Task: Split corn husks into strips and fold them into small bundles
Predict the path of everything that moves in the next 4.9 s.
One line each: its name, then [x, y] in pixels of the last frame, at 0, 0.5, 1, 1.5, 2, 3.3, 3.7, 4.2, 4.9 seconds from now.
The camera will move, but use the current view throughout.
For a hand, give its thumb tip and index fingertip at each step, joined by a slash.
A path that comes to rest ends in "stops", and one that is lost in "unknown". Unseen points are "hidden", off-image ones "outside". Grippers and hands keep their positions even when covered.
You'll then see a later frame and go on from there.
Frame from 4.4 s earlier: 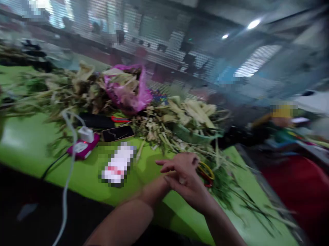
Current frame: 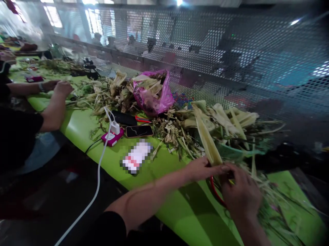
pale corn husk: [208, 142] [215, 147] [217, 151] [222, 155] [225, 155] [238, 152] [214, 150] [217, 151] [231, 155]
narrow corn husk strip: hidden hidden hidden hidden hidden [198, 137] [192, 143] stops
left hand: [228, 169]/[225, 165] [222, 175]/[223, 170] [230, 173]/[223, 166] [228, 170]/[223, 165] [225, 174]/[223, 166] [197, 143]/[190, 131] [228, 174]/[221, 168] [217, 170]/[220, 172] [208, 149]/[197, 135]
right hand: [224, 170]/[224, 163] [226, 172]/[226, 170] [235, 175]/[232, 176] [233, 177]/[231, 177] [223, 180]/[222, 172] [241, 175]/[238, 172] [227, 176]/[227, 173] [230, 174]/[229, 179] [233, 174]/[231, 177]

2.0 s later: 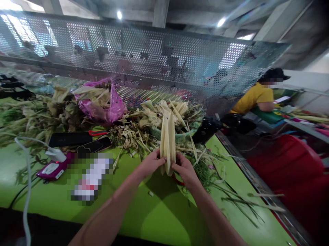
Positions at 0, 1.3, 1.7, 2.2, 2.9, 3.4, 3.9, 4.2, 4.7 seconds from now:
pale corn husk: [168, 142] [174, 137] [161, 141] [163, 141] [172, 141] [168, 140] [167, 140] [164, 142] [168, 143]
narrow corn husk strip: hidden [143, 135] [138, 143] stops
left hand: [170, 158]/[169, 152] [146, 140]/[140, 131] [172, 158]/[169, 154] [166, 157]/[169, 157] [154, 143]/[145, 133] [170, 157]/[171, 159] [168, 156]/[168, 159] [167, 158]/[166, 157] [166, 159]/[166, 159]
right hand: [170, 163]/[170, 157] [179, 154]/[179, 152] [173, 159]/[173, 156] [173, 156]/[175, 161] [175, 156]/[176, 158] [172, 159]/[173, 158] [171, 158]/[172, 158] [170, 159]/[173, 160] [170, 161]/[171, 161]

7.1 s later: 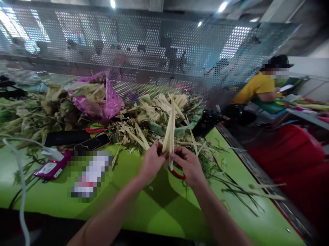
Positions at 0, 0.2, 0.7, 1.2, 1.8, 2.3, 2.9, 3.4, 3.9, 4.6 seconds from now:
pale corn husk: [170, 136] [171, 133] [171, 136] [169, 137] [169, 138] [236, 157] [181, 130] [166, 132] [174, 133] [173, 135]
left hand: [167, 153]/[164, 150] [167, 151]/[166, 152] [168, 151]/[169, 150] [168, 152]/[168, 150] [167, 152]/[168, 151] [150, 141]/[148, 142] [161, 146]/[160, 147] [162, 148]/[162, 155] [165, 151]/[167, 152] [166, 151]/[165, 152]
right hand: [171, 153]/[172, 153] [171, 152]/[172, 152] [169, 153]/[174, 150] [170, 154]/[172, 155] [169, 155]/[170, 154] [200, 160]/[199, 158] [172, 156]/[171, 153] [167, 153]/[168, 150] [167, 153]/[170, 148] [166, 155]/[167, 153]

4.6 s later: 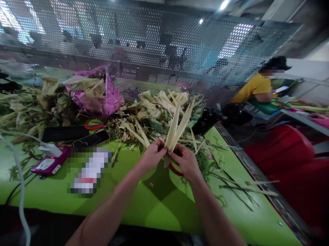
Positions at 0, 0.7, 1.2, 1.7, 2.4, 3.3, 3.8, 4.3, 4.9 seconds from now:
pale corn husk: [175, 132] [177, 136] [231, 153] [210, 134] [168, 129] [148, 131] [150, 130] [146, 130] [147, 131]
left hand: [167, 148]/[166, 149] [166, 148]/[165, 149] [151, 137]/[151, 139] [157, 139]/[157, 142] [164, 145]/[166, 147] [158, 137]/[160, 136] [157, 136]/[162, 135] [154, 134]/[157, 134] [156, 136]/[159, 136]
right hand: [167, 152]/[168, 150] [167, 152]/[167, 148] [201, 162]/[201, 160] [187, 161]/[183, 154] [164, 149]/[170, 146] [164, 149]/[162, 149] [163, 149]/[160, 155] [159, 157]/[160, 151] [161, 154]/[162, 150]

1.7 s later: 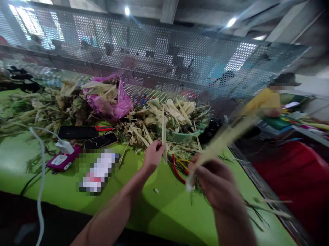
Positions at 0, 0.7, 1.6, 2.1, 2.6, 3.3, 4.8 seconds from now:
pale corn husk: [218, 145] [175, 137] [157, 137] [159, 136] [155, 136] [156, 137] [192, 150]
left hand: [164, 146]/[163, 149] [171, 152]/[173, 154] [166, 144]/[167, 143] [165, 143]/[170, 142] [163, 140]/[165, 141] [164, 142]/[167, 143] [180, 159]/[179, 162]
right hand: [196, 169]/[192, 162] [171, 156]/[177, 153] [171, 156]/[169, 156] [171, 156]/[167, 162] [166, 163]/[167, 158] [168, 160]/[169, 157] [183, 154]/[179, 155]

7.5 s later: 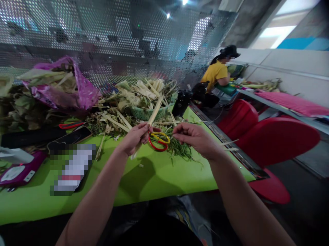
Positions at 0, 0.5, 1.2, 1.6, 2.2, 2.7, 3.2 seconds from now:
pale corn husk: [153, 117] [149, 114] [145, 110] [142, 112] [151, 119] [150, 132] [152, 122]
thin green tying strand: [173, 135] [164, 131] [148, 122] [147, 124] [150, 128] [152, 132] [153, 130]
left hand: [151, 125]/[151, 132] [148, 122]/[148, 129] [145, 120]/[144, 126] [140, 120]/[142, 125] [149, 125]/[149, 132] [148, 134]/[149, 139] [151, 127]/[151, 131]
right hand: [173, 135]/[174, 135] [165, 130]/[166, 131] [154, 130]/[152, 121] [150, 123]/[151, 125] [154, 128]/[152, 128] [158, 130]/[155, 132] [155, 130]/[155, 131]

